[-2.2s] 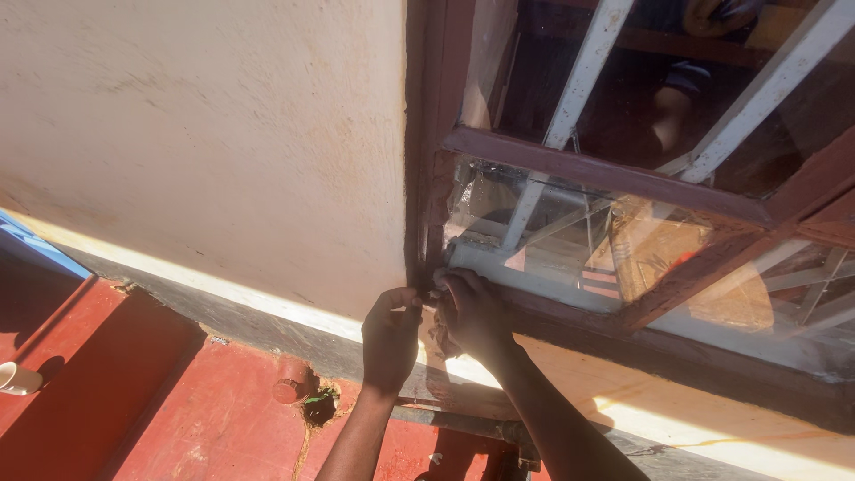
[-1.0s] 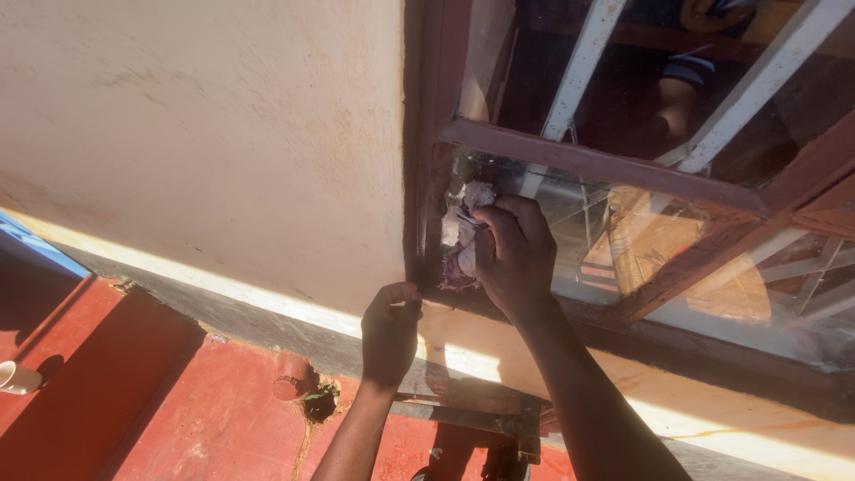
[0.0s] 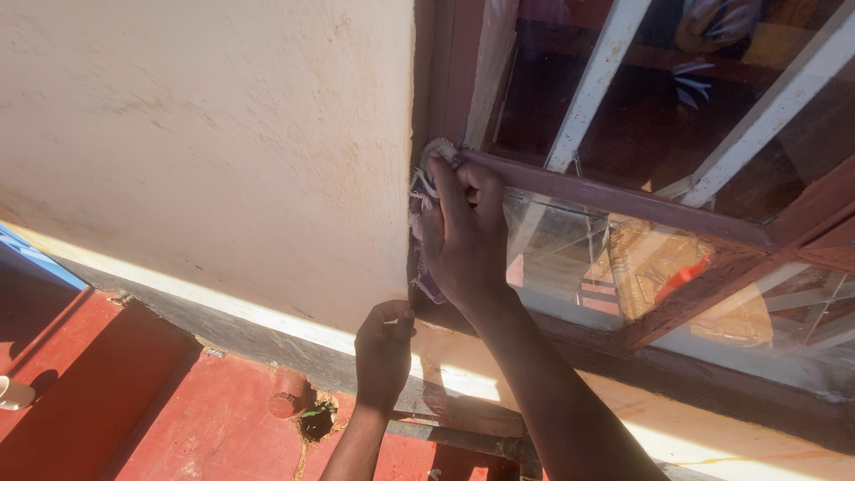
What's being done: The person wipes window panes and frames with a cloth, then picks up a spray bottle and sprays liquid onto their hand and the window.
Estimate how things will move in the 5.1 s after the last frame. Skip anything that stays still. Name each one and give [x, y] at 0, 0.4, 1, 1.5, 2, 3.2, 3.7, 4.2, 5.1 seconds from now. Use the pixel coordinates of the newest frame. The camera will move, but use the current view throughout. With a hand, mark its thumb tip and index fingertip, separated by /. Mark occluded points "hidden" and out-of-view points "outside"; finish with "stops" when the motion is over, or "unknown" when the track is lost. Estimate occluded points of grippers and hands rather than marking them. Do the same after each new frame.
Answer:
purple and white patterned cloth: [426, 214] [423, 249] [441, 283] [430, 265] [424, 215] [422, 242] [417, 179] [415, 194] [469, 224]
left hand: [409, 310]/[409, 310] [401, 303]/[402, 301] [397, 298]/[401, 296] [398, 298]/[404, 300] [397, 301]/[398, 299] [379, 310]/[381, 307] [424, 301]/[426, 290] [428, 300]/[427, 289] [469, 304]/[466, 294]
right hand: [437, 207]/[438, 168] [434, 256]/[428, 223] [455, 239]/[463, 215] [441, 199]/[450, 195] [428, 186]/[433, 139] [429, 244]/[434, 212] [432, 170]/[432, 99] [422, 202]/[424, 151] [490, 222]/[507, 177]

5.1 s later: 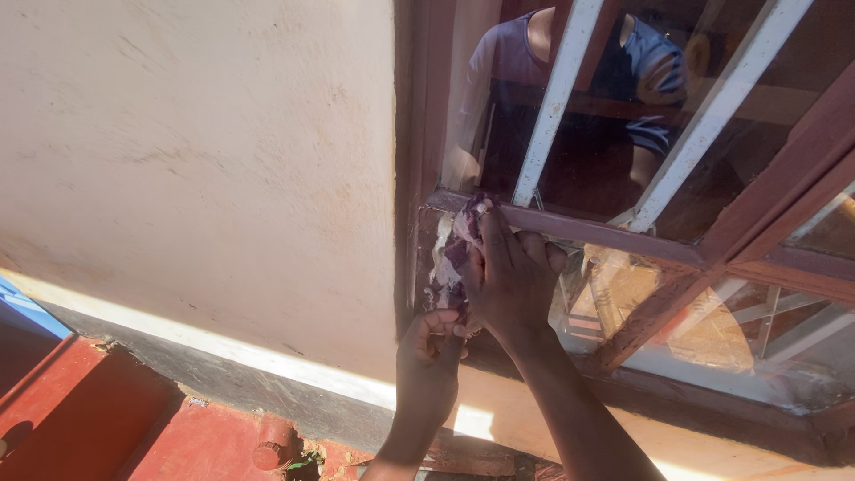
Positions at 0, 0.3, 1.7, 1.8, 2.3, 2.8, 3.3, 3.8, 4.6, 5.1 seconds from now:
purple and white patterned cloth: [457, 251] [479, 256] [577, 285] [583, 283] [574, 292] [581, 325] [598, 378] [597, 386] [599, 378] [599, 378]
left hand: [460, 326]/[457, 317] [459, 323]/[458, 315] [580, 344]/[560, 294] [584, 343]/[570, 287] [578, 344]/[548, 280] [578, 368]/[561, 321] [604, 428]/[591, 377] [617, 455]/[596, 393] outside outside
right hand: [476, 249]/[489, 209] [483, 257]/[514, 215] [673, 278]/[691, 259] [697, 280]/[716, 255] [659, 285]/[670, 260] [643, 326]/[661, 305] [660, 410]/[682, 382] [624, 435]/[644, 396] outside outside

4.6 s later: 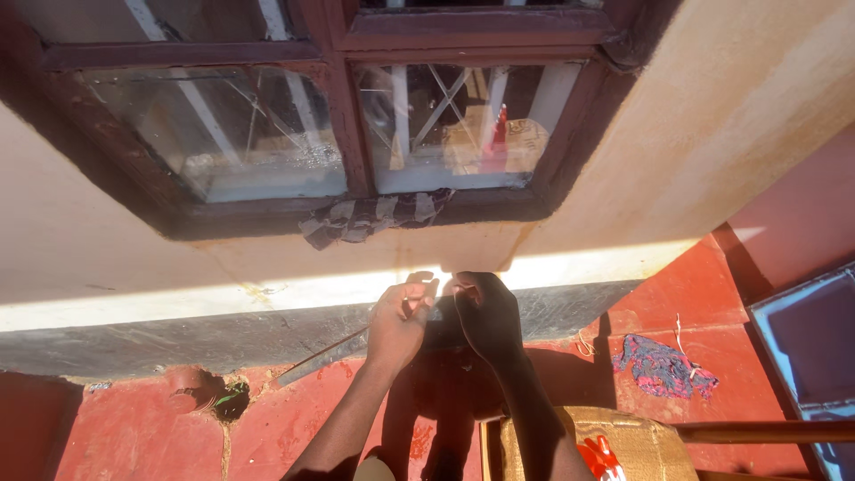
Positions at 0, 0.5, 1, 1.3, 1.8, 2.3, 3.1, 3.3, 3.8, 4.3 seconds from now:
orange spray bottle with white head: [600, 462] [600, 462] [600, 462] outside [609, 469] [597, 466] [490, 375] [473, 373] [437, 389] [370, 324]
left hand: [427, 302]/[418, 290] [473, 392]/[473, 383] [510, 415]/[512, 408] [577, 423]/[578, 413] [605, 435]/[580, 396] [584, 421]/[572, 408] [517, 395]/[496, 326] [502, 369]/[484, 331] [459, 356]/[442, 324] [393, 287]/[364, 246]
right hand: [461, 291]/[461, 274] [516, 392]/[513, 400] [573, 452]/[583, 441] [626, 456]/[635, 443] [631, 467]/[649, 456] [598, 452]/[603, 447] [480, 347]/[479, 356] [460, 335]/[464, 329] [482, 315]/[475, 320] [403, 282]/[410, 274]

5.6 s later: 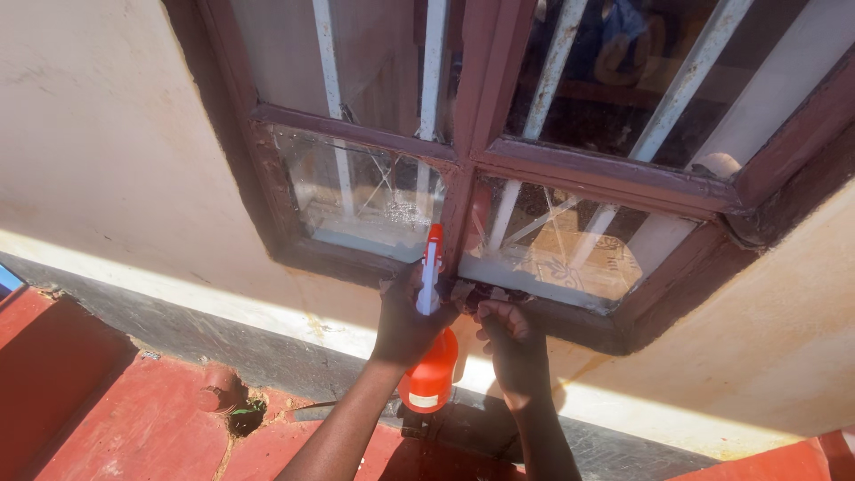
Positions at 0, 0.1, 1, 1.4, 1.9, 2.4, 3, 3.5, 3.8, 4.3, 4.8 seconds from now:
orange spray bottle with white head: [427, 347] [429, 342] [362, 320] [338, 307] [308, 294] [301, 285] [284, 279] [271, 274] [269, 276] [268, 284] [268, 289]
left hand: [457, 306]/[441, 268] [458, 298]/[444, 267] [397, 275]/[382, 249] [365, 258]/[354, 234] [333, 241]/[317, 215] [320, 232]/[299, 213] [298, 219]/[276, 207] [285, 215]/[261, 201] [287, 220]/[264, 211] [290, 229]/[275, 217] [295, 237]/[274, 232]
right hand: [485, 312]/[480, 306] [483, 309]/[479, 303] [426, 280]/[425, 277] [404, 272]/[403, 271] [378, 259]/[379, 258] [374, 253]/[374, 254] [358, 246]/[359, 247] [347, 240]/[350, 241] [338, 234]/[341, 236] [327, 237]/[331, 241] [330, 242]/[333, 246]

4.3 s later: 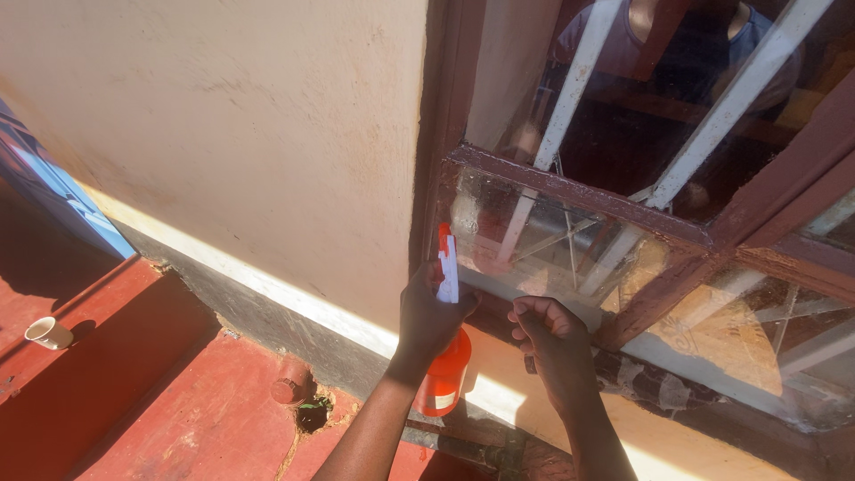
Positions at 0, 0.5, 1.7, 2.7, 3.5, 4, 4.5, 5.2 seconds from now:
orange spray bottle with white head: [445, 350] [437, 352] [433, 364] [414, 387] [421, 372] [431, 366] [434, 337] [413, 314]
left hand: [477, 292]/[455, 271] [473, 297]/[447, 287] [460, 338]/[442, 309] [444, 353]/[422, 321] [446, 334]/[426, 315] [463, 308]/[439, 283] [469, 290]/[431, 247] [452, 303]/[438, 213]
right hand: [520, 308]/[513, 308] [520, 313]/[513, 313] [508, 319]/[503, 320] [498, 327]/[494, 326] [516, 327]/[511, 324] [503, 323]/[497, 319] [426, 340]/[460, 268] [414, 310]/[446, 250]

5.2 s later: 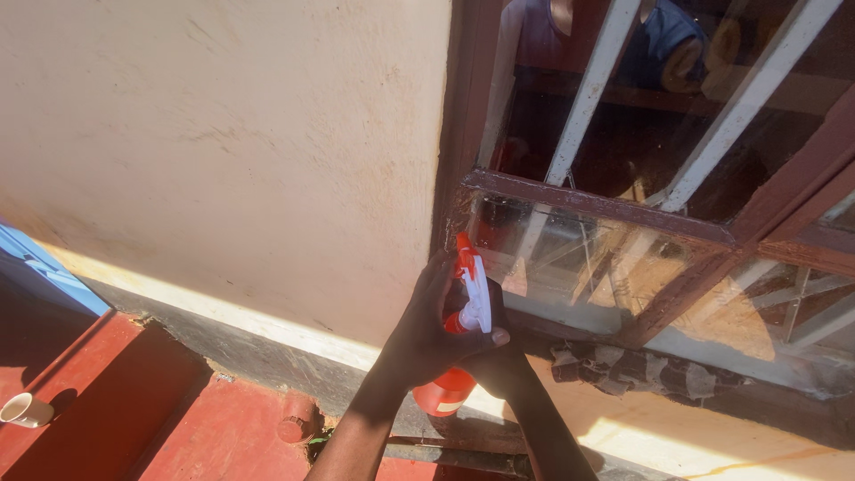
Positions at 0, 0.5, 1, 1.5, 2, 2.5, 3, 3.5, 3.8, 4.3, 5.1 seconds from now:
orange spray bottle with white head: [450, 355] [465, 370] [502, 362] [511, 331] [495, 312] [495, 286] [483, 286] [515, 268] [522, 266] [530, 274] [542, 248]
left hand: [504, 345]/[466, 248] [523, 352]/[471, 258] [413, 270]/[442, 260] [392, 257]/[437, 258] [418, 241]/[433, 220] [455, 218]/[415, 186] [455, 214]/[434, 192] [479, 208]/[453, 183] [488, 197]/[471, 172] [489, 183]/[471, 163] [513, 161]/[488, 141]
right hand: [444, 347]/[466, 280] [452, 320]/[461, 272] [478, 310]/[475, 273] [488, 269]/[491, 239] [470, 258]/[468, 226] [473, 233]/[471, 203] [466, 225]/[464, 196] [488, 211]/[482, 166] [495, 212]/[486, 176] [498, 198]/[483, 171] [514, 167]/[510, 121]

